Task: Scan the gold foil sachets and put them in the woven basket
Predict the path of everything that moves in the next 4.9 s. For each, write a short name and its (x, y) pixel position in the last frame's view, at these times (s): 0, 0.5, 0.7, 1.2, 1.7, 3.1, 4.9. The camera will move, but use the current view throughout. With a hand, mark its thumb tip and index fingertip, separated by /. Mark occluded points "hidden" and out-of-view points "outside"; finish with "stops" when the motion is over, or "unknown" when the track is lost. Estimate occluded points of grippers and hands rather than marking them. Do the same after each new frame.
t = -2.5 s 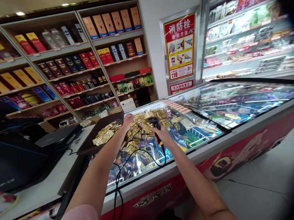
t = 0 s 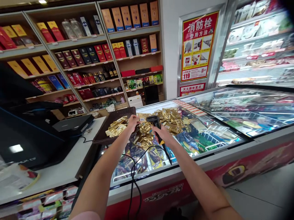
black corded barcode scanner: (155, 123) (138, 128) (138, 129) (140, 125) (163, 124) (147, 124) (188, 124)
gold foil sachet: (143, 117) (128, 122) (125, 122) (129, 118) hidden hidden hidden
left hand: (140, 116)/(136, 118) (125, 120)/(122, 122) (121, 121)/(118, 123) (125, 118)/(122, 121) (127, 117)/(122, 115) (133, 122)/(130, 120) (160, 116)/(156, 115)
right hand: (151, 127)/(155, 128) (134, 133)/(138, 134) (133, 134)/(138, 135) (135, 130)/(140, 132) (159, 127)/(162, 130) (142, 129)/(147, 131) (183, 127)/(186, 129)

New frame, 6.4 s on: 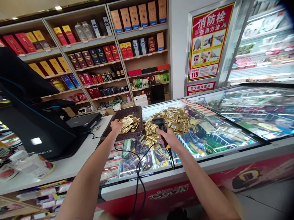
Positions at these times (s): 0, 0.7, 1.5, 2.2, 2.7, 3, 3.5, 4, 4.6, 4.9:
black corded barcode scanner: (161, 125) (197, 124) (165, 126) (156, 130) (170, 127) (190, 126) (201, 126) (187, 122) (153, 125) (148, 127)
gold foil sachet: hidden hidden (145, 119) (130, 119) hidden hidden hidden hidden hidden hidden
gold foil sachet: hidden hidden hidden hidden hidden hidden hidden (166, 113) (141, 120) (136, 119)
right hand: (157, 129)/(160, 131) (191, 127)/(194, 129) (160, 130)/(164, 132) (151, 134)/(156, 136) (166, 131)/(169, 133) (185, 128)/(188, 131) (197, 129)/(199, 131) (182, 126)/(186, 128) (148, 133)/(153, 133) (144, 134)/(148, 133)

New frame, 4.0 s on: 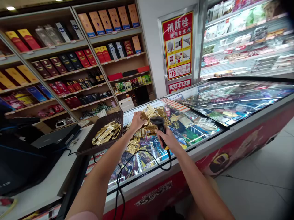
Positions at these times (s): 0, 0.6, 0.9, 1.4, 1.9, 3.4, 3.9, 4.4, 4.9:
black corded barcode scanner: (160, 125) (128, 133) (124, 135) (135, 133) (164, 126) (125, 137) (133, 136) (163, 128) (169, 126)
gold foil sachet: (145, 117) (121, 128) (116, 128) hidden hidden hidden hidden hidden hidden
gold foil sachet: hidden hidden hidden hidden (142, 120) (109, 132) (106, 133) hidden hidden
left hand: (145, 120)/(143, 113) (119, 134)/(119, 125) (111, 137)/(111, 129) (107, 136)/(101, 129) (144, 123)/(139, 121) (109, 139)/(105, 129) (105, 137)/(100, 132) (141, 119)/(138, 121) (140, 115)/(141, 117)
right hand: (155, 129)/(160, 131) (123, 142)/(128, 141) (119, 144)/(125, 142) (130, 139)/(135, 139) (159, 131)/(162, 132) (120, 145)/(127, 144) (128, 142)/(132, 142) (159, 132)/(162, 134) (165, 130)/(168, 132)

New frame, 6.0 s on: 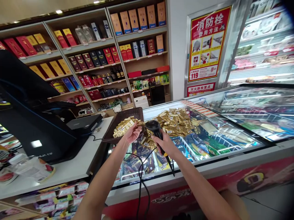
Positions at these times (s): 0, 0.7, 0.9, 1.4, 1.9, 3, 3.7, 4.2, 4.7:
black corded barcode scanner: (156, 130) (149, 127) (147, 127) (161, 128) (200, 127) (175, 127) (154, 130) (165, 129) (205, 127)
gold foil sachet: (140, 124) (134, 124) (135, 123) (126, 123) hidden hidden hidden hidden hidden
gold foil sachet: hidden hidden hidden hidden hidden (153, 115) (141, 122) (134, 123) hidden
left hand: (137, 123)/(139, 123) (130, 124)/(135, 128) (129, 124)/(134, 128) (120, 123)/(126, 121) (167, 113)/(167, 115) (152, 122)/(149, 113) (139, 129)/(138, 120) (136, 126)/(132, 120) (180, 114)/(173, 114)
right hand: (151, 136)/(154, 135) (144, 132)/(148, 135) (143, 133)/(147, 135) (156, 132)/(159, 135) (195, 129)/(197, 133) (170, 132)/(173, 134) (149, 136)/(153, 136) (161, 134)/(163, 136) (201, 130)/(203, 134)

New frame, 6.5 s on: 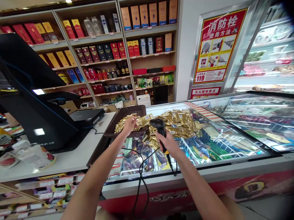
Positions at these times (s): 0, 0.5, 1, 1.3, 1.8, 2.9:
black corded barcode scanner: (160, 128) (166, 130) (204, 131) (209, 132) (184, 131) (147, 137)
gold foil sachet: hidden hidden hidden hidden (159, 119) (138, 122)
left hand: (137, 121)/(136, 121) (121, 121)/(119, 120) (173, 128)/(170, 124) (176, 129)/(172, 123) (159, 116)/(156, 118) (137, 122)/(136, 123)
right hand: (155, 133)/(158, 134) (162, 134)/(164, 136) (200, 134)/(201, 137) (204, 135)/(205, 138) (181, 137)/(182, 137) (144, 146)/(146, 142)

